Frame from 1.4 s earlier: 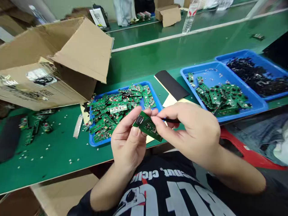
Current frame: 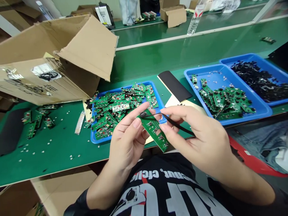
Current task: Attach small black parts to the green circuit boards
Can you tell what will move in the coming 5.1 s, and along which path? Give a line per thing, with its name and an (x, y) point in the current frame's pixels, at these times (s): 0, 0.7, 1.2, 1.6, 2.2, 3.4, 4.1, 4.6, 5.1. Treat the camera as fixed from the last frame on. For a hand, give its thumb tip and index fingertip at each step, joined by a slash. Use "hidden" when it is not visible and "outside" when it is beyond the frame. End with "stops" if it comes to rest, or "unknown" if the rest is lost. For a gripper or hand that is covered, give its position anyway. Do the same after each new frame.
green circuit board: (154, 129) (148, 119) (149, 119) (149, 131) (153, 131) (152, 126) (152, 124) (153, 121) (154, 118)
black foam strip: (176, 125) (170, 122) (170, 119) (153, 117) (164, 117) (168, 135) (158, 126) (156, 122) (169, 122)
left hand: (144, 118)/(147, 106) (148, 124)/(142, 106) (147, 127)/(140, 109) (144, 124)/(152, 113) (159, 141)/(159, 115) (151, 129)/(157, 124) (152, 128)/(153, 121) (153, 127)/(152, 115) (154, 122)/(160, 109)
right hand: (165, 124)/(161, 117) (157, 118)/(153, 123) (157, 114)/(158, 119) (159, 115)/(154, 120) (218, 89)/(183, 72) (168, 136)/(158, 118) (158, 130)/(159, 128) (159, 122)/(157, 126) (160, 117)/(158, 124)

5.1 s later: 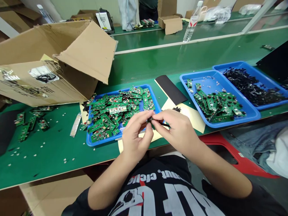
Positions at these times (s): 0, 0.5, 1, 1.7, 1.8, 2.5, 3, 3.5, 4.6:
green circuit board: (150, 121) (169, 118) (185, 115) hidden hidden hidden hidden hidden hidden
black foam strip: (164, 125) (180, 120) (194, 116) (223, 118) (216, 119) (176, 124) (165, 123) (156, 111) (151, 111)
green circuit board: hidden hidden hidden hidden hidden hidden (146, 112) (145, 113) (146, 123)
left hand: (150, 124)/(156, 112) (154, 121)/(161, 116) (183, 107)/(185, 103) (200, 81)/(198, 81) (204, 82)/(200, 79) (145, 111)/(143, 109) (147, 113)/(143, 112) (142, 119)/(146, 116) (148, 120)/(151, 115)
right hand: (155, 120)/(153, 126) (164, 114)/(161, 118) (189, 121)/(190, 117) (227, 118)/(219, 119) (221, 119)/(213, 120) (176, 127)/(174, 125) (167, 125)/(163, 124) (158, 115)/(156, 113) (151, 112)/(151, 112)

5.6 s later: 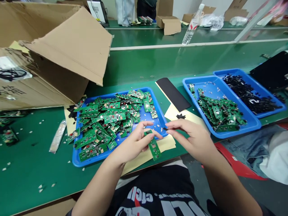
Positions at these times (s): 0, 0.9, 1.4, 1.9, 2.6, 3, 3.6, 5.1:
black foam strip: (166, 128) (163, 133) (166, 132) (156, 126) (164, 143) (170, 144) (166, 143) (173, 138)
green circuit board: (153, 147) (151, 137) (153, 135) (152, 136) (153, 137) (152, 142) (151, 145) (157, 142)
left hand: (156, 132)/(154, 125) (155, 130)/(153, 123) (155, 126)/(154, 121) (153, 127)/(152, 123) (154, 128)/(153, 126) (160, 131)/(157, 129) (159, 131)/(155, 133) (164, 147)/(167, 137)
right hand: (171, 130)/(166, 130) (155, 132)/(153, 130) (159, 126)/(154, 127) (157, 127)/(151, 128) (160, 127)/(154, 123) (163, 127)/(156, 129) (163, 127)/(154, 128) (177, 139)/(170, 119)

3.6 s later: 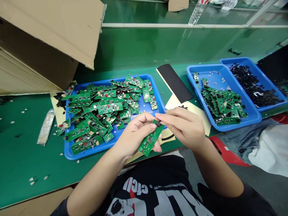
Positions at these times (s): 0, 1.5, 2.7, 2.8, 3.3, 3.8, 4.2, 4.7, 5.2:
black foam strip: (168, 137) (176, 132) (179, 134) (180, 135) (163, 137) (180, 136) (179, 135) (160, 132) (181, 133)
green circuit board: (151, 139) (158, 135) (158, 137) (157, 137) (155, 134) (155, 133) (154, 132) (154, 132) (160, 139)
left hand: (161, 124)/(155, 125) (166, 141)/(168, 130) (149, 138)/(160, 141) (148, 139)/(159, 142) (149, 135)/(157, 141) (151, 135)/(157, 138) (152, 135)/(156, 136) (165, 144)/(160, 129) (157, 146)/(156, 125)
right hand: (165, 120)/(155, 120) (182, 133)/(177, 111) (166, 139)/(159, 139) (167, 139)/(159, 139) (169, 137)/(170, 146) (166, 136)/(176, 147) (164, 135)/(171, 144) (166, 134)/(154, 129) (166, 129)/(161, 126)

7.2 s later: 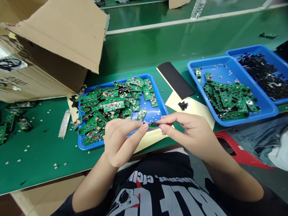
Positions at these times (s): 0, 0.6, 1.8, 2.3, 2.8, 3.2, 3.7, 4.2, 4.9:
black foam strip: (155, 125) (157, 133) (165, 128) (151, 120) (152, 120) (153, 122) (170, 122) (181, 126) (208, 117)
green circuit board: (151, 125) (152, 134) (150, 124) (152, 125) (152, 127) (153, 137) (147, 123) (154, 127) (182, 113)
left hand: (140, 133)/(147, 131) (144, 136)/(148, 140) (150, 130)/(150, 119) (149, 130)/(152, 107) (150, 123)/(158, 113) (153, 124)/(161, 118) (142, 116)/(144, 108) (142, 119)/(147, 116) (165, 116)/(163, 100)
right hand: (161, 128)/(157, 129) (159, 133)/(155, 134) (155, 130)/(154, 139) (155, 121)/(154, 127) (156, 121)/(161, 135) (159, 123)/(162, 132) (154, 135)/(161, 113) (167, 135)/(173, 116) (195, 118)/(202, 105)

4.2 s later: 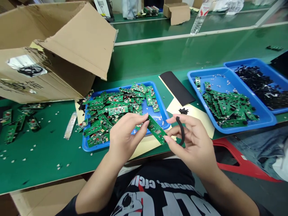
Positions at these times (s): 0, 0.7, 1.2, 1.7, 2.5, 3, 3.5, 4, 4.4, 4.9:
black foam strip: (182, 130) (208, 123) (207, 117) (207, 112) (158, 129) (154, 127) (158, 146) (158, 132) (155, 139) (154, 133)
green circuit board: (157, 130) (183, 119) hidden hidden hidden hidden hidden hidden hidden hidden
green circuit board: hidden hidden hidden hidden (145, 132) (152, 148) (149, 156) (148, 153) (147, 147) (150, 148)
left hand: (146, 123)/(150, 120) (167, 121)/(165, 106) (142, 122)/(141, 117) (117, 117)/(112, 112) (140, 139)/(142, 131) (154, 135)/(154, 130) (160, 142)/(156, 145) (153, 139)/(155, 136) (153, 143)/(152, 130) (152, 138)/(157, 127)
right hand: (169, 138)/(175, 120) (195, 124)/(202, 112) (252, 107)/(265, 98) (209, 120)/(204, 114) (150, 134)/(154, 124) (157, 130)/(152, 129) (168, 142)/(159, 138) (160, 134)/(158, 136) (160, 140)/(158, 146) (159, 137)/(155, 141)

